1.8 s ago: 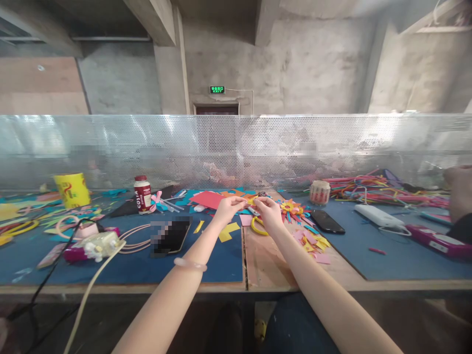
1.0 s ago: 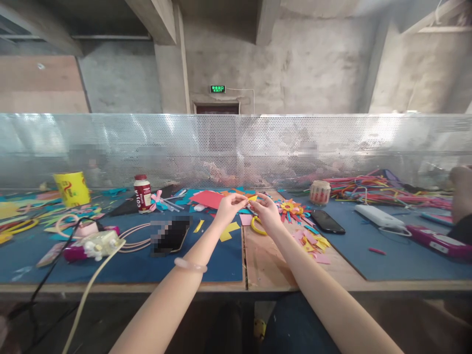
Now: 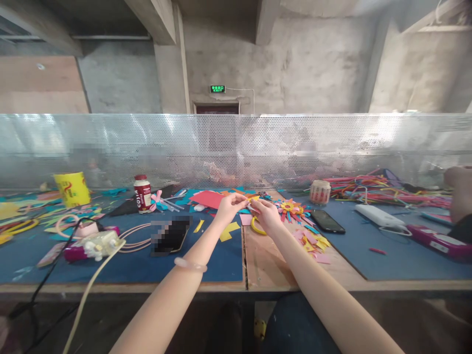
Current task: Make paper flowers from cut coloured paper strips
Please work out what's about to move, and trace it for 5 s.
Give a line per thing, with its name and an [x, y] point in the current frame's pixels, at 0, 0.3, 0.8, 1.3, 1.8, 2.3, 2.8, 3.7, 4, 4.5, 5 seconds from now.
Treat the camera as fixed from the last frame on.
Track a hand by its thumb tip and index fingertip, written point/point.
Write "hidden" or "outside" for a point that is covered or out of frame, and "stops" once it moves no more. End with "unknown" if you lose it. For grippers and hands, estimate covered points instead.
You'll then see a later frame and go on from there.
small yellow paper strip: [252, 198] [252, 198] [252, 198] [252, 199] [254, 209] [254, 209] [253, 206] stops
left hand: [249, 202]/[247, 201] [248, 202]/[247, 200] [248, 201]/[245, 201] [246, 201]/[246, 201] [250, 214]/[251, 216] stops
right hand: [253, 201]/[253, 204] [254, 200]/[254, 204] [254, 200]/[254, 203] [254, 200]/[253, 203] [255, 209]/[255, 211] [254, 212]/[255, 213] [252, 209]/[251, 209] stops

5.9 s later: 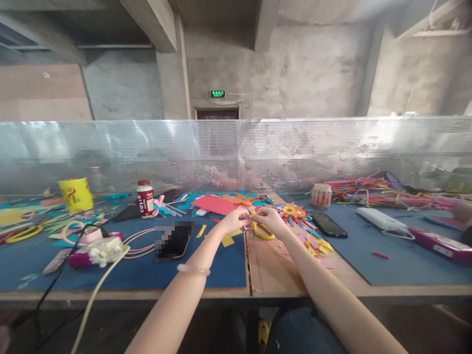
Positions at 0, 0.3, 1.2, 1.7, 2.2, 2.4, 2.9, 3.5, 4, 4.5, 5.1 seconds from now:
left hand: [254, 222]/[253, 222] [254, 222]/[253, 224] [252, 214]/[251, 218] [248, 211]/[247, 213] [249, 210]/[250, 209] [250, 210]/[252, 211] [254, 211]/[255, 214] [254, 211]/[255, 214] [255, 218]/[258, 214] stops
right hand: [250, 216]/[257, 219] [250, 216]/[257, 220] [255, 209]/[252, 211] [251, 214]/[250, 215] [253, 213]/[252, 214] [253, 212]/[253, 214] [256, 211]/[255, 212] [257, 211]/[254, 211] stops

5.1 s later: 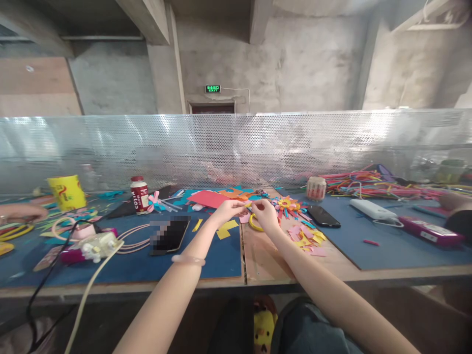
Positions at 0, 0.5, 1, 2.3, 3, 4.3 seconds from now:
left hand: [248, 209]/[250, 206] [246, 205]/[247, 207] [246, 204]/[246, 206] [245, 203]/[246, 205] [243, 202]/[245, 204] [241, 200]/[241, 202]
right hand: [254, 205]/[252, 206] [250, 207]/[247, 208] [250, 205]/[248, 206] [248, 207]/[242, 205] [247, 212]/[244, 205] [245, 213]/[242, 206]

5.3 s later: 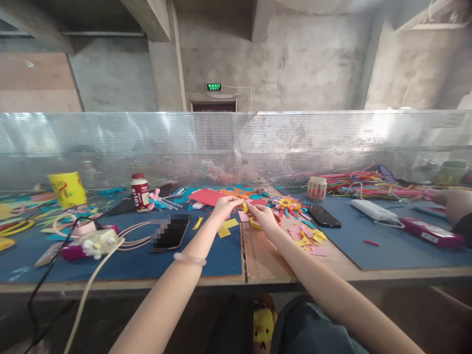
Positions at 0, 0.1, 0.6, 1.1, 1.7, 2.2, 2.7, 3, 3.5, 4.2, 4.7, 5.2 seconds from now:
right hand: [248, 203]/[246, 211] [248, 204]/[246, 211] [245, 206]/[245, 213] [246, 207]/[245, 213] [245, 207]/[246, 214] [244, 209]/[245, 214] [245, 208]/[245, 213] [252, 203]/[250, 206] [252, 202]/[250, 202] stops

